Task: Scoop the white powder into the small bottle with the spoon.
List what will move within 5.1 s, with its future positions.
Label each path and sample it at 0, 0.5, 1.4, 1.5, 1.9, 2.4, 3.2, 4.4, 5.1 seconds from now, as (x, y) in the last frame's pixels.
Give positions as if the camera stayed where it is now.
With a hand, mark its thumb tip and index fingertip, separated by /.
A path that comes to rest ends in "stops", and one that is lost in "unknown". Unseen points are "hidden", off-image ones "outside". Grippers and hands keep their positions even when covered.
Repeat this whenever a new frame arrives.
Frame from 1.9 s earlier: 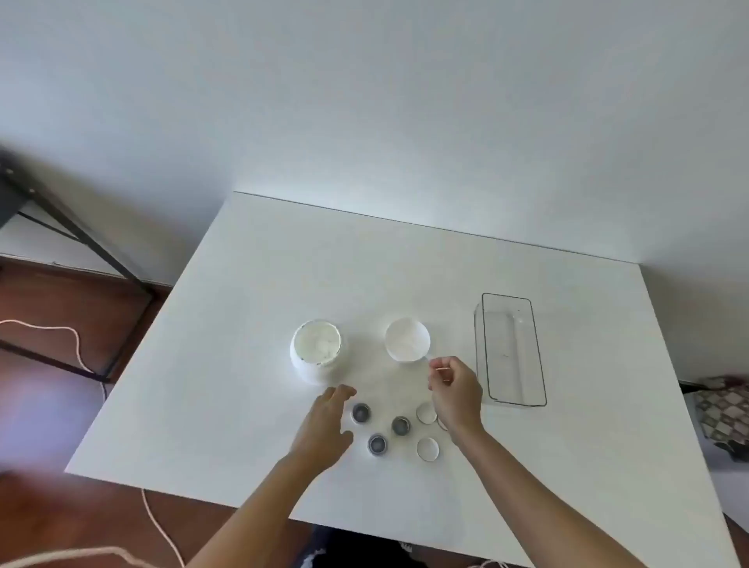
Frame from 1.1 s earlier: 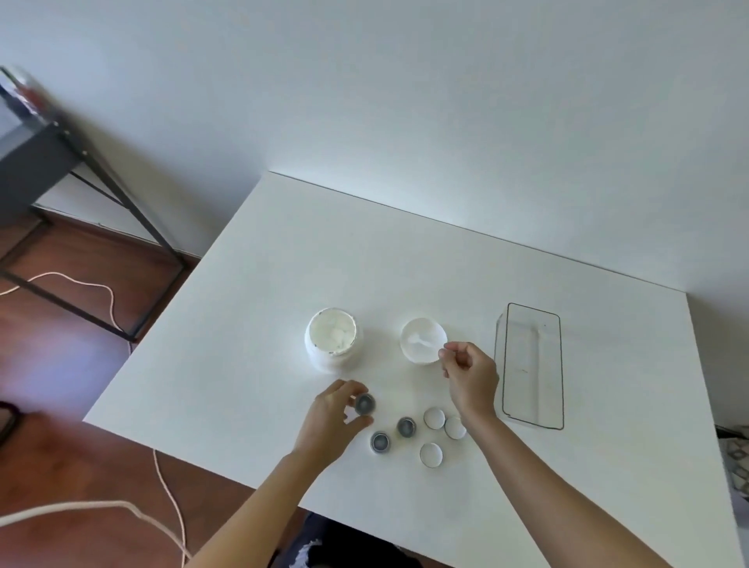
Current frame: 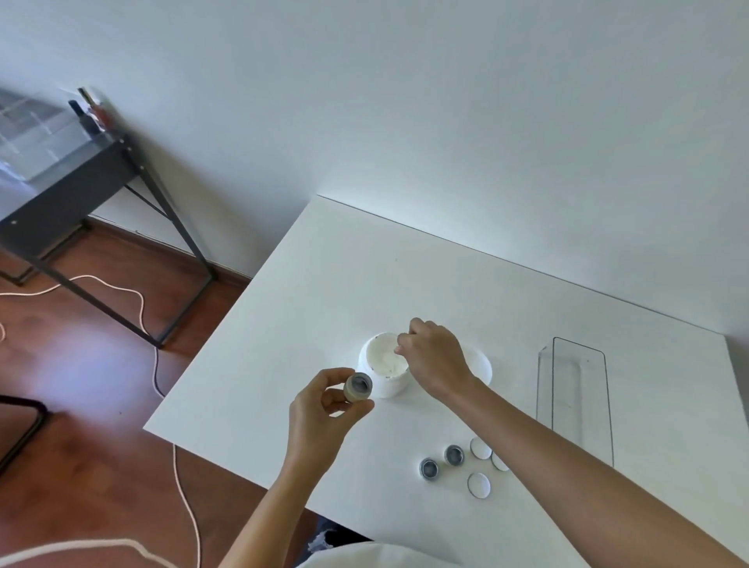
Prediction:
small white plastic spoon: (397, 350) (387, 370) (331, 338) (319, 335) (286, 349) (297, 342) (331, 334) (319, 317) (297, 344)
small glass bottle: (358, 386) (347, 392) (303, 363) (292, 357) (278, 348) (281, 341) (287, 349) (294, 347) (284, 345)
left hand: (369, 408)/(356, 381) (358, 411)/(347, 388) (319, 377)/(302, 354) (309, 372)/(291, 349) (291, 364)/(276, 343) (294, 357)/(281, 335) (296, 366)/(290, 340) (307, 362)/(298, 336) (300, 360)/(290, 341)
right hand: (406, 348)/(415, 359) (398, 350)/(409, 367) (354, 310)/(360, 333) (342, 306)/(352, 329) (301, 334)/(303, 341) (320, 327)/(318, 334) (336, 328)/(344, 335) (349, 301)/(348, 321) (324, 328)/(317, 335)

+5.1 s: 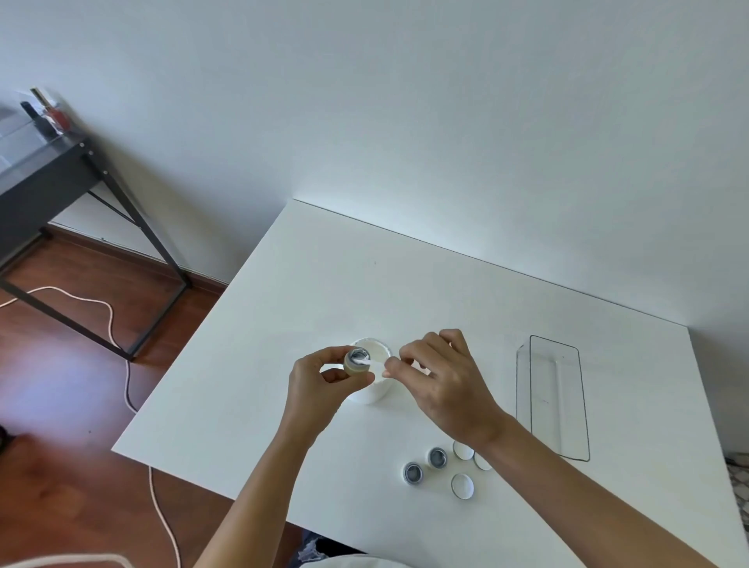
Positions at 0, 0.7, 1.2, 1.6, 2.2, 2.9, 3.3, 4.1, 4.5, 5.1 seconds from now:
small white plastic spoon: (377, 363) (397, 345) (395, 351) (392, 360) (402, 352) (390, 332) (382, 337) (403, 321) (394, 351) (396, 364)
small glass bottle: (357, 361) (359, 355) (344, 352) (344, 352) (344, 355) (364, 345) (361, 342) (354, 341) (350, 342) (350, 349)
left hand: (371, 378)/(362, 357) (371, 371)/(363, 348) (359, 369)/(348, 337) (354, 369)/(344, 332) (356, 373)/(345, 345) (374, 359)/(365, 334) (370, 356)/(366, 335) (362, 355)/(359, 335) (354, 355)/(349, 332) (360, 364)/(355, 342)
right hand: (404, 352)/(398, 358) (426, 337)/(423, 345) (407, 336)/(411, 346) (398, 341)/(403, 353) (428, 342)/(434, 364) (416, 315)/(418, 337) (401, 320)/(404, 334) (431, 314)/(434, 327) (406, 334)/(409, 342) (411, 344)/(414, 357)

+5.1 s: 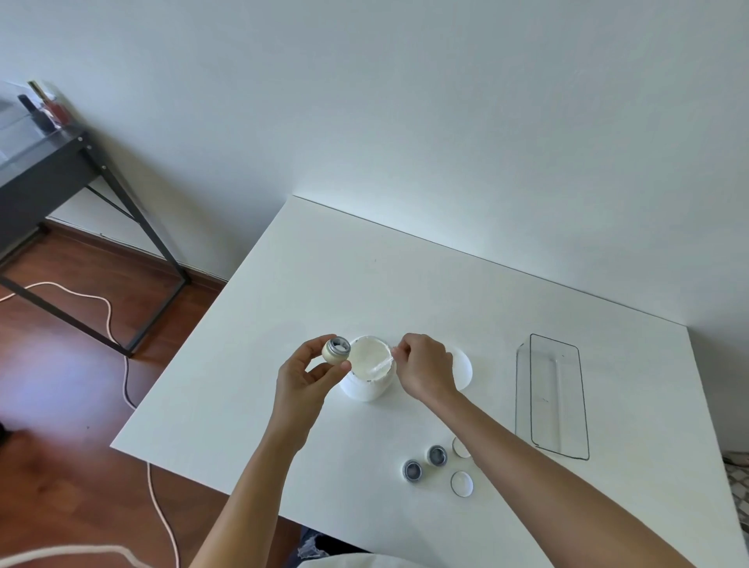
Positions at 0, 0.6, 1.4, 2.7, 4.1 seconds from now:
small white plastic spoon: (383, 364) (393, 334) (372, 346) (385, 353) (379, 337)
small glass bottle: (336, 350) (343, 353) (351, 348) (344, 353) (354, 353)
left hand: (346, 366)/(341, 344) (351, 367)/(345, 345) (359, 362)/(357, 343) (348, 365)/(339, 350) (362, 366)/(360, 347)
right hand: (398, 344)/(401, 357) (419, 326)/(418, 342) (397, 331)/(393, 342) (399, 354)/(402, 362) (403, 324)/(402, 335)

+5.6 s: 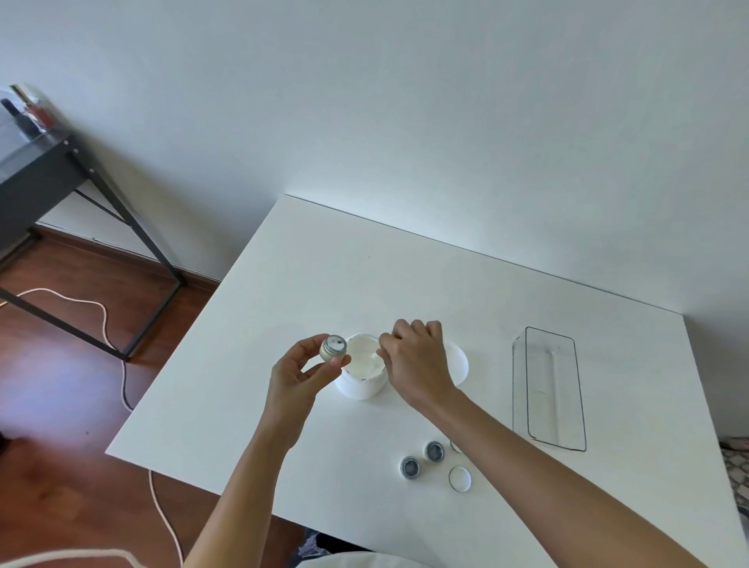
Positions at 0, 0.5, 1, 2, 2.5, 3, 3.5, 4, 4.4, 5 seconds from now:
small white plastic spoon: (378, 355) (377, 363) (386, 337) (373, 341) (392, 333) (376, 362) (395, 346) (385, 341) (394, 334) (381, 334)
small glass bottle: (334, 348) (333, 348) (341, 348) (346, 344) (338, 345) (334, 347) (338, 352) (357, 350) stops
left hand: (340, 362)/(333, 344) (341, 360)/(334, 340) (350, 364)/(343, 339) (349, 351)/(354, 339) (341, 362)/(341, 341) (334, 357)/(331, 339) (345, 370)/(343, 348) (362, 368)/(359, 345) (360, 368)/(357, 344) (354, 358)/(357, 344)
right hand: (387, 354)/(391, 360) (396, 346)/(397, 360) (411, 331)/(409, 346) (410, 337)/(401, 345) (420, 329)/(419, 341) (382, 351)/(385, 360) (421, 338)/(420, 355) (412, 332)/(408, 349) (425, 323)/(422, 343) (410, 321)/(408, 339)

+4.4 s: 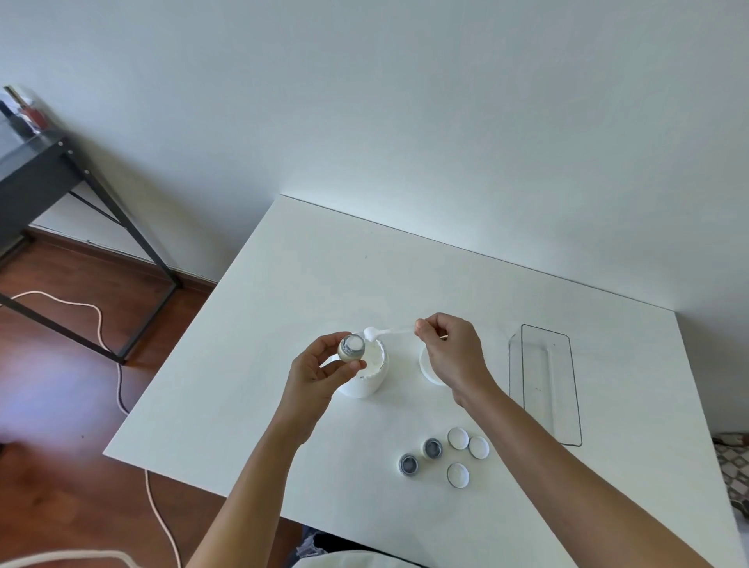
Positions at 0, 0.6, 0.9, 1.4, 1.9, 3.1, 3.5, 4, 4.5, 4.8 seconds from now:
small white plastic spoon: (390, 331) (377, 332) (378, 332) (390, 332) (385, 367) (398, 334) (387, 337) (379, 341) (380, 348) (390, 340)
small glass bottle: (351, 348) (352, 347) (352, 347) (338, 349) (335, 346) (341, 347) (353, 350) (349, 356) (351, 359) (342, 355)
left hand: (356, 366)/(353, 342) (350, 357)/(353, 342) (344, 350)/(360, 341) (327, 347)/(350, 350) (324, 344)/(347, 348) (337, 360)/(342, 337) (342, 356)/(357, 339) (336, 348)/(365, 359) (339, 347)/(368, 364) (330, 347)/(357, 360)
right hand: (421, 320)/(418, 340) (406, 318)/(404, 336) (405, 319)/(403, 336) (413, 332)/(413, 344) (431, 362)/(427, 375) (427, 332)/(427, 351) (416, 329)/(416, 349) (406, 330)/(407, 349) (410, 335)/(410, 351) (414, 341)/(419, 354)

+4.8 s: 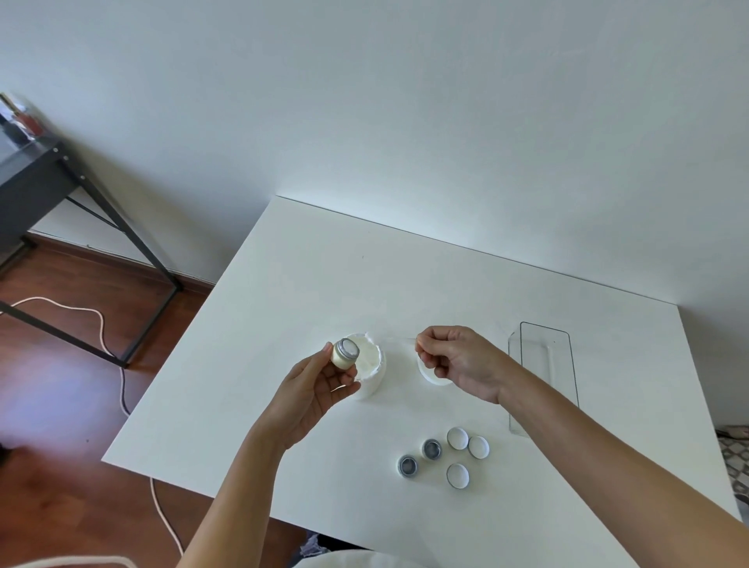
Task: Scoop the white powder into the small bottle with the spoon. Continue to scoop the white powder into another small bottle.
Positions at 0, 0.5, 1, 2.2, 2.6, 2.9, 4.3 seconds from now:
small white plastic spoon: (392, 340) (398, 357) (387, 370) (391, 343) (384, 331) (388, 344) (401, 335)
small glass bottle: (344, 354) (340, 346) (339, 347) (344, 349) (334, 371) (344, 385) (347, 379)
left hand: (332, 346)/(359, 359) (328, 348)/(347, 339) (332, 358)/(341, 338) (338, 365)/(343, 338) (335, 386)/(334, 366) (353, 402)/(346, 380) (378, 448)/(363, 410)
right hand: (416, 341)/(421, 354) (422, 344)/(429, 364) (435, 374)/(419, 379) (417, 343)/(415, 357) (407, 338)/(404, 351) (405, 346)/(417, 358) (422, 341)/(420, 338)

